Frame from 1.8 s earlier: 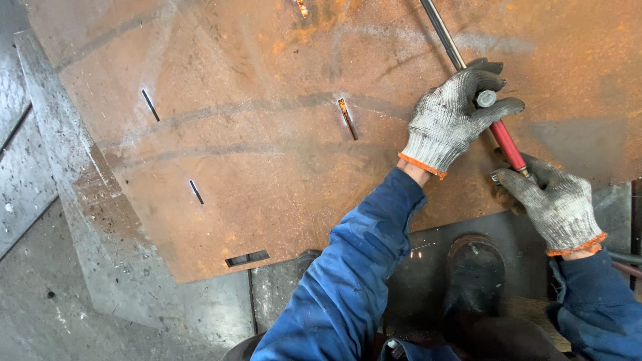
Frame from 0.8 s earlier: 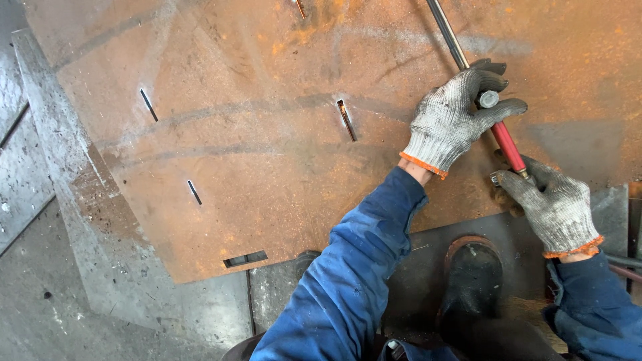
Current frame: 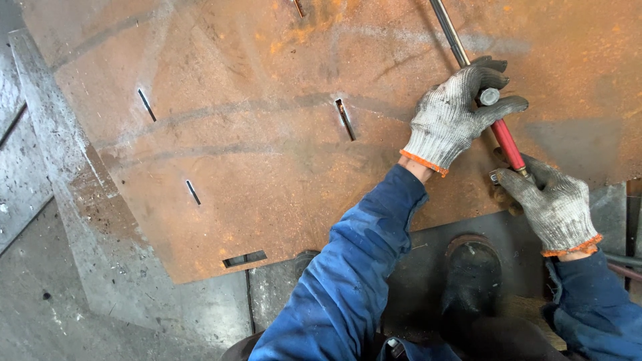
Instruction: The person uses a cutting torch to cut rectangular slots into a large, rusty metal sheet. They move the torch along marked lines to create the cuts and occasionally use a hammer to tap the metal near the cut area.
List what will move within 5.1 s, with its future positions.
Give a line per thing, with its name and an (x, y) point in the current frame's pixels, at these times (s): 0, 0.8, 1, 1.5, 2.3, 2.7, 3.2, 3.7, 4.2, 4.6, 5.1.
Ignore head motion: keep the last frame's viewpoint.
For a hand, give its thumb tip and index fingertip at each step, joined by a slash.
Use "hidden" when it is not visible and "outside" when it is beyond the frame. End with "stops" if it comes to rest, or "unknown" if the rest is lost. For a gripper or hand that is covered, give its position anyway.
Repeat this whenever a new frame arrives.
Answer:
cutting torch with red handle: (488, 103) (490, 104) (491, 104) (494, 103) (497, 103) (499, 103) (501, 102) (503, 102) stops
left hand: (519, 111)/(501, 87) (522, 111)/(502, 89) (523, 111)/(503, 87) (527, 110)/(505, 85) (528, 112)/(507, 81) (530, 110)/(510, 82) (532, 111)/(511, 82) (535, 111)/(516, 79) stops

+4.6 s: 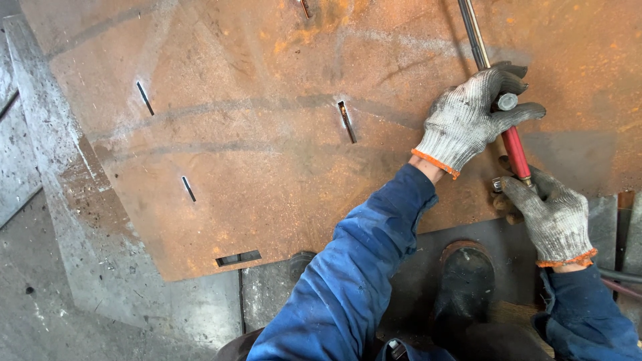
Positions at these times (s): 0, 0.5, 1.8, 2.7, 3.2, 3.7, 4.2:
left hand: (539, 117)/(517, 85) (540, 117)/(519, 87) (543, 116)/(522, 87) (546, 116)/(524, 88) (548, 115)/(525, 88) stops

